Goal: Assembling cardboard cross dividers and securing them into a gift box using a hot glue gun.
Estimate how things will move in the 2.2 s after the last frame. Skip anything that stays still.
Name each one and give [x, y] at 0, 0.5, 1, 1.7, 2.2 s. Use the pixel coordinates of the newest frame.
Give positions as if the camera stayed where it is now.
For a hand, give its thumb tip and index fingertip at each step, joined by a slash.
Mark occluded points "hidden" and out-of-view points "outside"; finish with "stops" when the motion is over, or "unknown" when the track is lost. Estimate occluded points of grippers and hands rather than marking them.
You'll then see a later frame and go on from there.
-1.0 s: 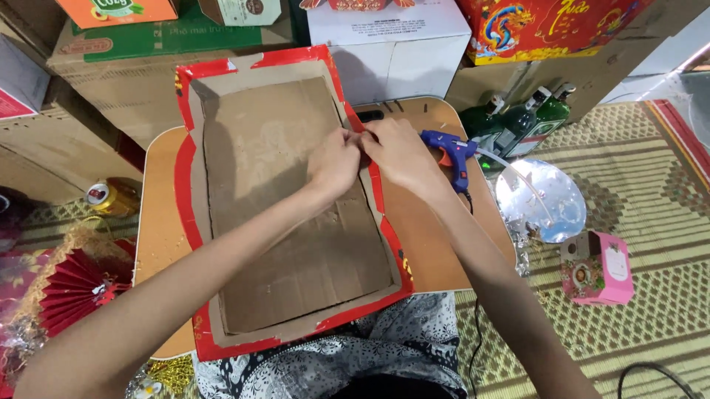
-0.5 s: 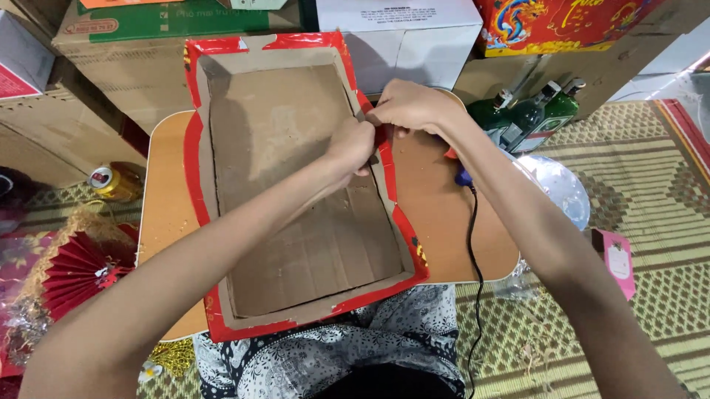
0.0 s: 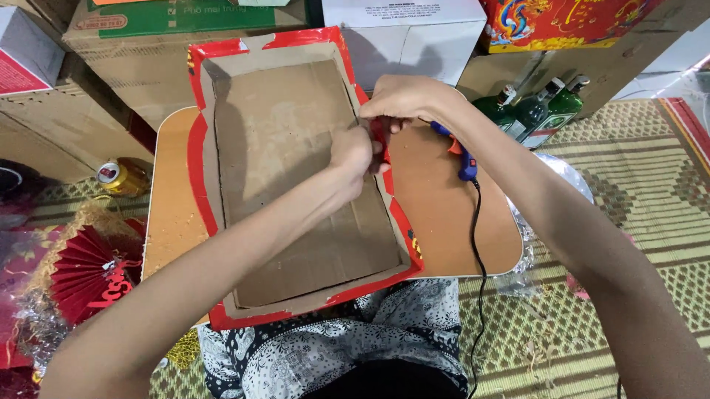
left hand: [368, 134]/[371, 134] [359, 127]/[364, 129] [365, 116]/[365, 118] [362, 125]/[366, 131] [373, 120]/[364, 120]
right hand: [367, 119]/[383, 127] [375, 114]/[378, 125] [374, 117]/[386, 130] [378, 121]/[399, 130] [391, 123]/[393, 133]

